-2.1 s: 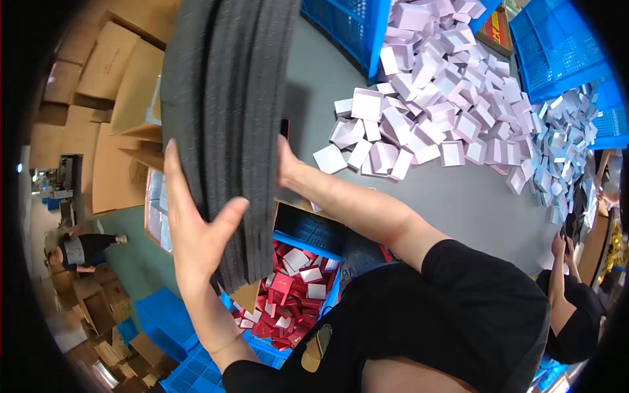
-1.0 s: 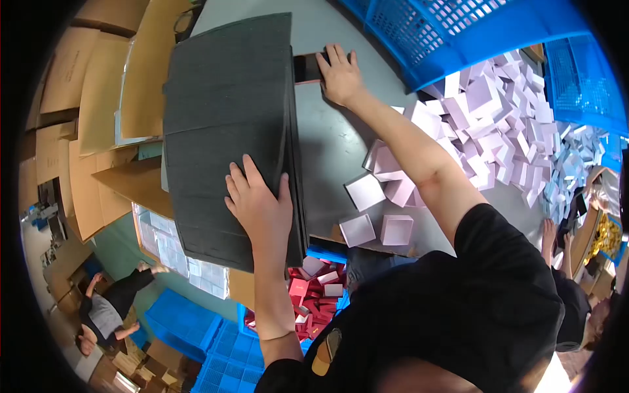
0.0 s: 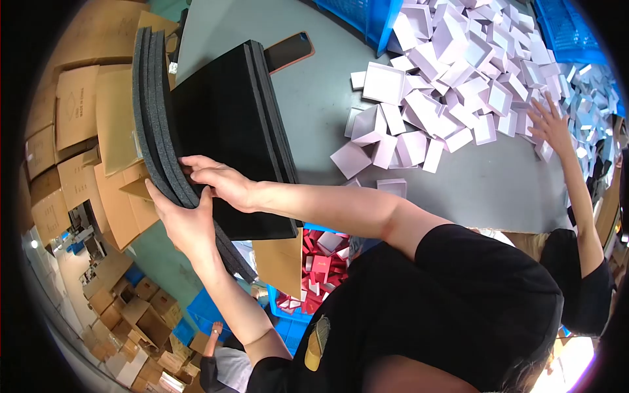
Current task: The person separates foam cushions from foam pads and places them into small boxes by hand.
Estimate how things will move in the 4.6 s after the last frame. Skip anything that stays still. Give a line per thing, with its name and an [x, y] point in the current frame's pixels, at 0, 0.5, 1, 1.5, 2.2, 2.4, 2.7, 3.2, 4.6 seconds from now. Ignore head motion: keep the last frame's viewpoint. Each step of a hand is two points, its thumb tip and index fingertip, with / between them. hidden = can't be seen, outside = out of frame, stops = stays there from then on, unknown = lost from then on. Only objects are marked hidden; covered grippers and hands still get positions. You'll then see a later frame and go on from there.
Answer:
stack of large black foam sheets: [221, 142] [180, 182] [231, 161] [237, 150] [230, 146] [232, 143] [231, 144] [252, 153] [252, 149]
small white box: [351, 159] [351, 159] [351, 159] [351, 159] [351, 159] [351, 159] [382, 149] hidden hidden
small white box: [391, 189] [391, 189] [391, 189] [391, 189] [391, 189] [391, 189] [409, 201] [442, 195] [442, 195]
left hand: [197, 192]/[147, 181] [97, 279]/[84, 258] [178, 234]/[169, 210] [190, 190]/[195, 187] [189, 190]/[180, 190] [192, 190]/[184, 196] [196, 194]/[187, 198] [220, 197]/[199, 205] [223, 208]/[242, 189]
right hand: [192, 177]/[180, 162] [263, 148]/[255, 146] [274, 177]/[266, 132] [257, 144]/[275, 133] [264, 155]/[273, 132] [328, 211]/[308, 190] [362, 191]/[346, 168] [320, 185]/[324, 160] [313, 157]/[328, 130]

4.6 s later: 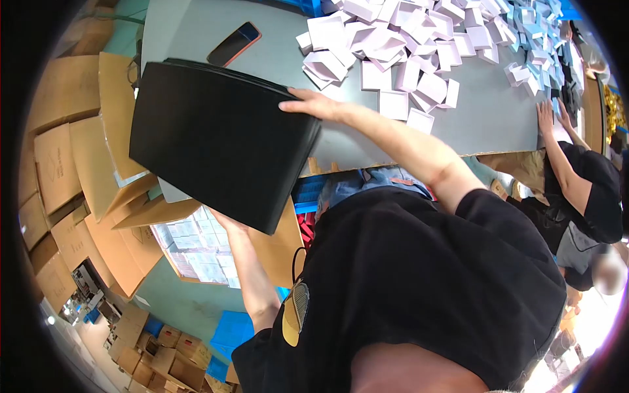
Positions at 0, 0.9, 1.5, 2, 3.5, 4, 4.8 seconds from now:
stack of large black foam sheets: [224, 138] [214, 137] [207, 136] [207, 136] [207, 136] [207, 136] [196, 144]
bunch of long foam edge strips: hidden [289, 135] [284, 132] [294, 152] [288, 243] [251, 243] [150, 279]
left hand: [204, 191]/[220, 172] [240, 104]/[217, 90] unknown
right hand: [278, 108]/[289, 91] [274, 101]/[286, 79] [267, 102]/[286, 82] [287, 122]/[303, 111] [297, 251]/[283, 263] [247, 253]/[225, 255] [199, 185]/[179, 181]

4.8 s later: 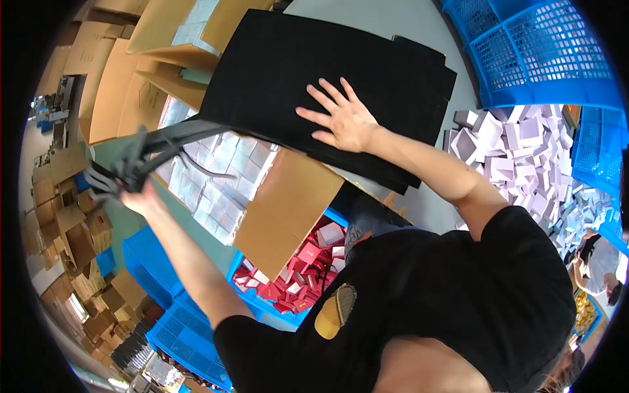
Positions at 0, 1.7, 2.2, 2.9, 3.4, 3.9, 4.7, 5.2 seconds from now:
stack of large black foam sheets: [329, 93] [384, 114] [357, 84] [350, 80] stops
bunch of long foam edge strips: [143, 159] hidden outside stops
stack of square foam cushions: hidden hidden hidden hidden hidden [436, 143] [467, 115] [472, 137]
left hand: [116, 181]/[115, 167] [383, 56]/[388, 36] [374, 93]/[371, 66] [407, 106]/[403, 80] [407, 107]/[403, 81] [447, 98]/[457, 77] [435, 87]/[439, 62] [424, 69]/[435, 58]
right hand: [315, 135]/[299, 110] [429, 165]/[427, 159] [427, 138]/[416, 142] [435, 136]/[429, 139] [406, 139]/[418, 131] [416, 147]/[428, 135] [438, 113]/[438, 103] [447, 140]/[442, 128]

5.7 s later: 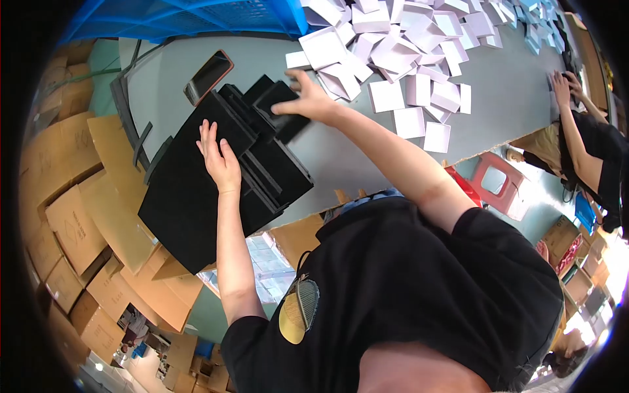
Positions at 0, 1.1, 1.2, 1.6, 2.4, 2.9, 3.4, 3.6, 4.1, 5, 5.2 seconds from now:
stack of square foam cushions: [279, 106] [268, 64] stops
stack of square foam cushions: hidden [228, 136] [229, 138] [280, 125] [313, 118] stops
stack of square foam cushions: hidden hidden hidden hidden [219, 103] [219, 114] [242, 135] [271, 141] [341, 180] [381, 156] [382, 156]
small white box: hidden hidden hidden hidden hidden hidden hidden hidden hidden [370, 85] [378, 119]
left hand: [224, 140]/[215, 123] [212, 139]/[201, 120] [211, 139]/[201, 119] [212, 139]/[201, 120] [213, 139]/[194, 122] [215, 142]/[198, 122] [218, 140]/[203, 119] [222, 139]/[213, 116] [244, 135]/[247, 112] [350, 99]/[351, 79] [355, 122]/[337, 103]
right hand: [277, 109]/[292, 75] [224, 130]/[250, 111] [226, 132]/[248, 110] [291, 129]/[289, 106] [214, 119]/[241, 86] [217, 126]/[230, 104] [260, 143]/[246, 122] [282, 144]/[256, 122] [350, 184]/[329, 165] [387, 167]/[380, 156] [391, 166]/[384, 159]

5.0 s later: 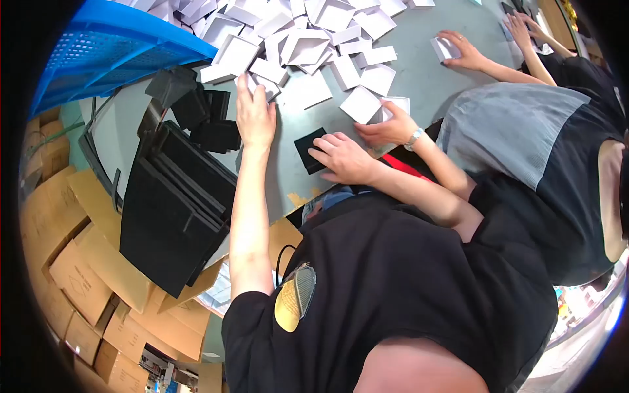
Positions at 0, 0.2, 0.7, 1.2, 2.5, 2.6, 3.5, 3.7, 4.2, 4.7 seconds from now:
stack of square foam cushions: [313, 151] [316, 151] [322, 161] [322, 161] hidden hidden hidden hidden hidden hidden
small white box: [264, 87] [268, 120] [339, 114] [375, 91] [459, 68] [459, 68] [459, 68] hidden hidden hidden
small white box: [311, 89] [311, 89] [311, 89] [317, 86] [406, 62] stops
small white box: hidden [259, 91] [259, 91] [259, 91] [272, 95] [271, 99] [372, 73] stops
small white box: hidden hidden hidden hidden [283, 85] [283, 85] [283, 85] [289, 82] [328, 112] [344, 75]
small bunch of grey foam cushions: hidden hidden [286, 152] [286, 152] [286, 152] [286, 152] [286, 152] [286, 152] [286, 152] [267, 155]
square black foam cushion: hidden hidden hidden hidden [307, 118] [307, 118] [307, 118] [312, 118] [329, 110] [346, 73]
square black foam cushion: hidden hidden hidden hidden [357, 144] [360, 138] [372, 73] stops
left hand: [270, 103]/[261, 85] [275, 125]/[251, 113] [311, 94]/[321, 123] [321, 108]/[307, 97] [271, 114]/[265, 96] [265, 118]/[256, 101] [294, 107]/[263, 84] [302, 95]/[272, 70] [335, 127]/[308, 89] [290, 70]/[295, 53]
right hand: [324, 161]/[314, 152] [330, 159]/[320, 153] [357, 129]/[350, 123] [358, 126]/[359, 120] [360, 160]/[356, 153] [366, 150]/[361, 143] [334, 126]/[325, 118] [329, 132]/[324, 127] [340, 127]/[339, 124] [285, 171]/[277, 166]

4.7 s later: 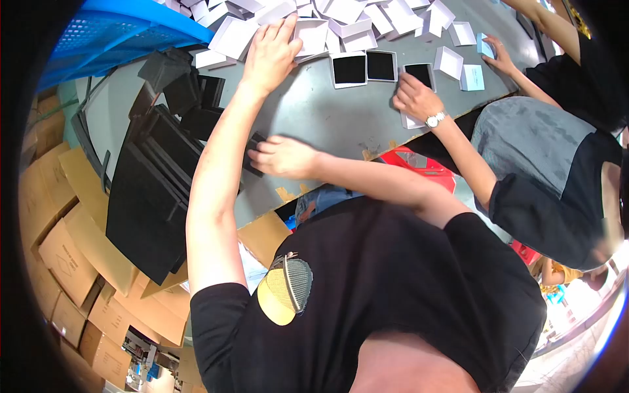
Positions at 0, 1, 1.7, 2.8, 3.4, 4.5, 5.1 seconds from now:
small white box: [349, 70] [349, 70] [349, 70] [349, 70] [349, 70] [392, 57] [389, 58]
small white box: [308, 37] [263, 131] [284, 120] [286, 120] [302, 114] [342, 97] [348, 99]
small white box: hidden [302, 76] [302, 76] [302, 76] [300, 75] [355, 60] [356, 60]
small bunch of grey foam cushions: [255, 154] [304, 114] [283, 70] hidden hidden hidden hidden
square black foam cushion: [349, 69] [349, 69] [349, 69] [349, 69] [349, 69] [392, 56] [389, 58]
square black foam cushion: hidden [306, 131] [312, 133] [312, 133] [312, 133] [312, 133] [365, 140]
left hand: [290, 61]/[297, 43] [267, 146]/[241, 125] [282, 133]/[260, 101] [294, 137]/[278, 111] [288, 107]/[269, 92] [303, 96]/[292, 73] [233, 140]/[206, 121]
right hand: [276, 167]/[267, 161] [315, 108]/[310, 94] [314, 68]/[307, 58] [302, 136]/[301, 130] [294, 59]/[295, 55] [346, 82]/[349, 56] [369, 150]/[366, 143]

